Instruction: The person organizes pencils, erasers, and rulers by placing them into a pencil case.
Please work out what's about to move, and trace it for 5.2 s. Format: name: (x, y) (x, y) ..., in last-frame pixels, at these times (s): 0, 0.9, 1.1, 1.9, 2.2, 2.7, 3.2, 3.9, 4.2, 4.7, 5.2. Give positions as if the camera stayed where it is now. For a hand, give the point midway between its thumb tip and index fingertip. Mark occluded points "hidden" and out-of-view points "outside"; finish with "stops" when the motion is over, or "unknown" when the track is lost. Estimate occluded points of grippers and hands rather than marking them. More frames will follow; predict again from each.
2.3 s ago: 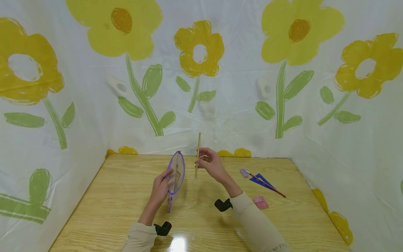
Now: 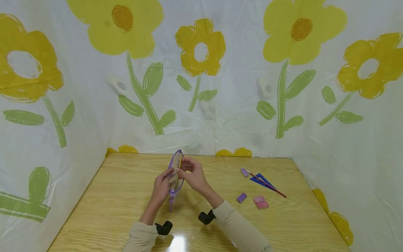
right hand: (176, 167) (177, 162) (177, 161) (184, 162) (192, 167) (203, 180) (215, 191) (235, 195) (238, 195) stops

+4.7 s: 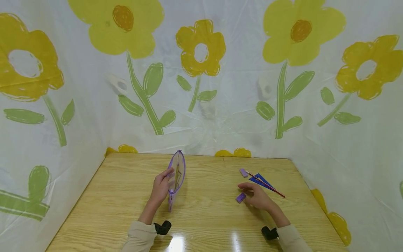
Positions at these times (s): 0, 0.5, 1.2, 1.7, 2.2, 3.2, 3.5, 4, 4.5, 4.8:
darker purple eraser: (241, 197) (240, 197) (240, 196) (239, 192) (237, 190) (227, 189) (221, 188) (210, 182) (200, 170) (193, 165)
right hand: (240, 194) (238, 194) (238, 199) (236, 195) (233, 192) (223, 192) (218, 191) (207, 185) (197, 174) (191, 168)

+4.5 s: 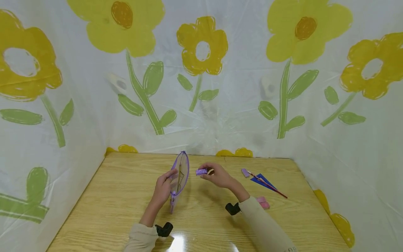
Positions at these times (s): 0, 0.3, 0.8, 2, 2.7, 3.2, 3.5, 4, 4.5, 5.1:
darker purple eraser: (201, 172) (195, 166) (188, 161) (180, 168) stops
right hand: (198, 174) (192, 169) (184, 164) (194, 163) (211, 180) (222, 189) (231, 188) (252, 180) (264, 177) (263, 179)

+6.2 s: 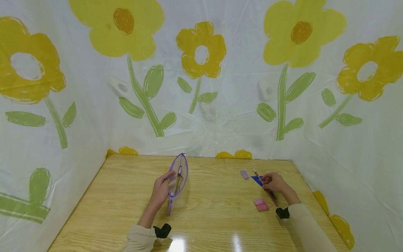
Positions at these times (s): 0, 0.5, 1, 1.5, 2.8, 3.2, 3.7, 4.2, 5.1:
red pencil: (266, 187) (267, 188) (269, 186) (267, 185) (236, 188) (225, 187) (213, 180) (203, 165) (181, 172)
right hand: (262, 185) (263, 183) (265, 180) (265, 176) (235, 181) (224, 179) (212, 171) (202, 158) (180, 166)

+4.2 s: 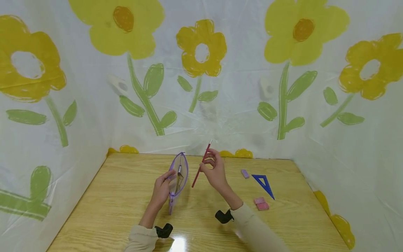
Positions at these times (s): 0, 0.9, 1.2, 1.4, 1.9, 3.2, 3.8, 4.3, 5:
red pencil: (201, 165) (180, 171) (180, 172) (178, 173) (176, 180) stops
right hand: (202, 157) (180, 165) (178, 167) (178, 167) (176, 168) (217, 186) (230, 189) (239, 185) (246, 176)

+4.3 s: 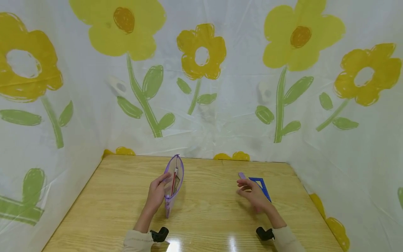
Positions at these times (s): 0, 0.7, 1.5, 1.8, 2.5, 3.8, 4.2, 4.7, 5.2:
light purple eraser: (242, 176) (242, 176) (240, 177) (240, 177) (236, 172) (229, 176) (224, 176) (214, 177) (204, 178)
right hand: (236, 188) (244, 178) (241, 180) (241, 181) (237, 176) (229, 179) (224, 179) (214, 180) (203, 180)

